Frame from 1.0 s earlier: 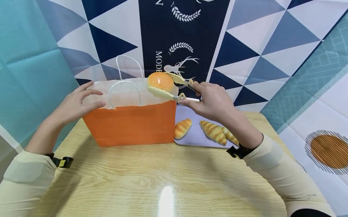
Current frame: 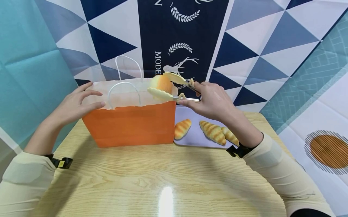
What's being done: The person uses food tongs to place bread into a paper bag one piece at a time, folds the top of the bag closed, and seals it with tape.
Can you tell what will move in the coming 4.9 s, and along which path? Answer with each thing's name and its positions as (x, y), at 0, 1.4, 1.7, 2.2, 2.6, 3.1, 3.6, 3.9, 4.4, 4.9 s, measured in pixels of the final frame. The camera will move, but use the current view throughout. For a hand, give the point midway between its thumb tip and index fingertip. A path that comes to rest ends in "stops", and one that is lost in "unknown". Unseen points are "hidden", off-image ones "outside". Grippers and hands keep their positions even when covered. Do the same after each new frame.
metal food tongs with cream tips: (182, 90) (228, 108) (227, 123) (225, 131) (224, 135) (223, 132) (218, 116) (212, 101) (197, 82) (173, 77)
large striped croissant: (213, 133) (213, 133) (213, 133) (213, 133) (213, 133) (211, 127) (205, 110) (198, 96) (183, 77) (158, 73)
right hand: (193, 100) (236, 111) (236, 129) (234, 135) (233, 140) (231, 137) (227, 121) (222, 109) (207, 87) (183, 83)

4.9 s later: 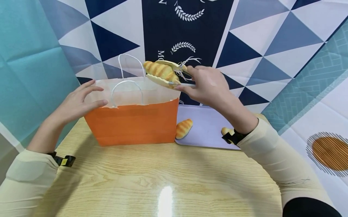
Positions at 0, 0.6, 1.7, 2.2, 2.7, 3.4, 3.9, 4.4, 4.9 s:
metal food tongs with cream tips: (176, 77) (147, 83) (131, 90) (136, 85) (166, 74) (214, 83) (215, 107) (209, 125) (208, 124)
large striped croissant: (162, 72) (131, 82) (115, 92) hidden hidden hidden hidden hidden hidden
right hand: (187, 83) (155, 88) (140, 96) (143, 88) (175, 75) (223, 93) (223, 112) (216, 127) (216, 123)

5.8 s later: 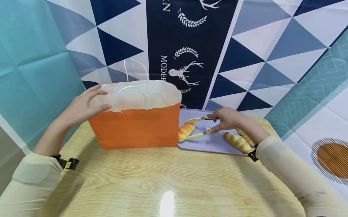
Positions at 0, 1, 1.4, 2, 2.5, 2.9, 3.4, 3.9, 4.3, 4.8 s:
metal food tongs with cream tips: (206, 125) (215, 98) (212, 79) (178, 79) (152, 89) (148, 91) (147, 92) (164, 84) (198, 80) (235, 93)
small orange croissant: (186, 131) (191, 97) (185, 74) (147, 77) (128, 92) (125, 96) hidden hidden hidden hidden
right hand: (214, 125) (226, 100) (223, 80) (187, 78) (164, 89) (158, 93) (157, 93) (173, 85) (207, 81) (244, 95)

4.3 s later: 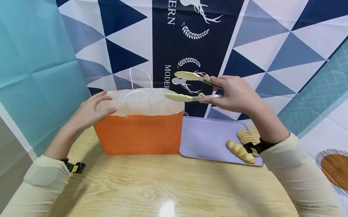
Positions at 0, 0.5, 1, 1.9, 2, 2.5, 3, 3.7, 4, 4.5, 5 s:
metal food tongs with cream tips: (200, 89) (236, 102) (247, 125) (252, 148) (252, 149) (251, 149) (245, 143) (227, 122) (220, 114) (211, 99) (203, 87)
long pale bread roll: (240, 152) (240, 152) (240, 152) (240, 152) (240, 152) (240, 152) (231, 144) (215, 124) (208, 116) (199, 102) (190, 90)
right hand: (209, 90) (245, 104) (257, 125) (263, 149) (263, 150) (262, 151) (255, 143) (238, 123) (231, 114) (222, 100) (214, 89)

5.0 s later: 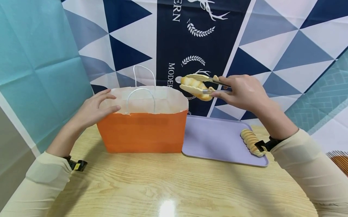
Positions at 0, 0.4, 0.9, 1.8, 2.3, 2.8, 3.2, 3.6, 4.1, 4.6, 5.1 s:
metal food tongs with cream tips: (208, 86) (191, 84) (171, 89) (173, 90) (217, 87) (247, 103) (260, 116) (265, 129) (264, 137) (261, 138) (253, 131)
long pale bread roll: (196, 89) (179, 86) (160, 94) (147, 112) stops
ridged spiral bread roll: (252, 143) (252, 143) (252, 143) (252, 143) (252, 143) (252, 143) (252, 143) (252, 143) (252, 143) (254, 142) (244, 135)
right hand: (219, 88) (201, 85) (181, 90) (183, 91) (226, 91) (258, 105) (269, 120) (275, 132) (275, 144) (274, 145) (262, 136)

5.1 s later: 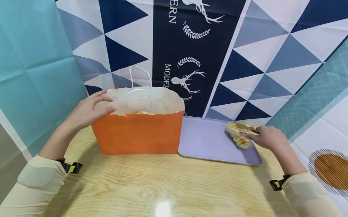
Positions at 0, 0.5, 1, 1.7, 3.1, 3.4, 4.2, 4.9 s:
metal food tongs with cream tips: (247, 131) (229, 112) (213, 95) (193, 79) (167, 92) (169, 96) (214, 94) (270, 134)
ridged spiral bread roll: (238, 135) (221, 115) (204, 99) (182, 82) (159, 97) (158, 102) (149, 110) (149, 110)
right hand: (256, 135) (241, 119) (226, 104) (203, 84) (177, 95) (180, 101) (221, 99) (279, 138)

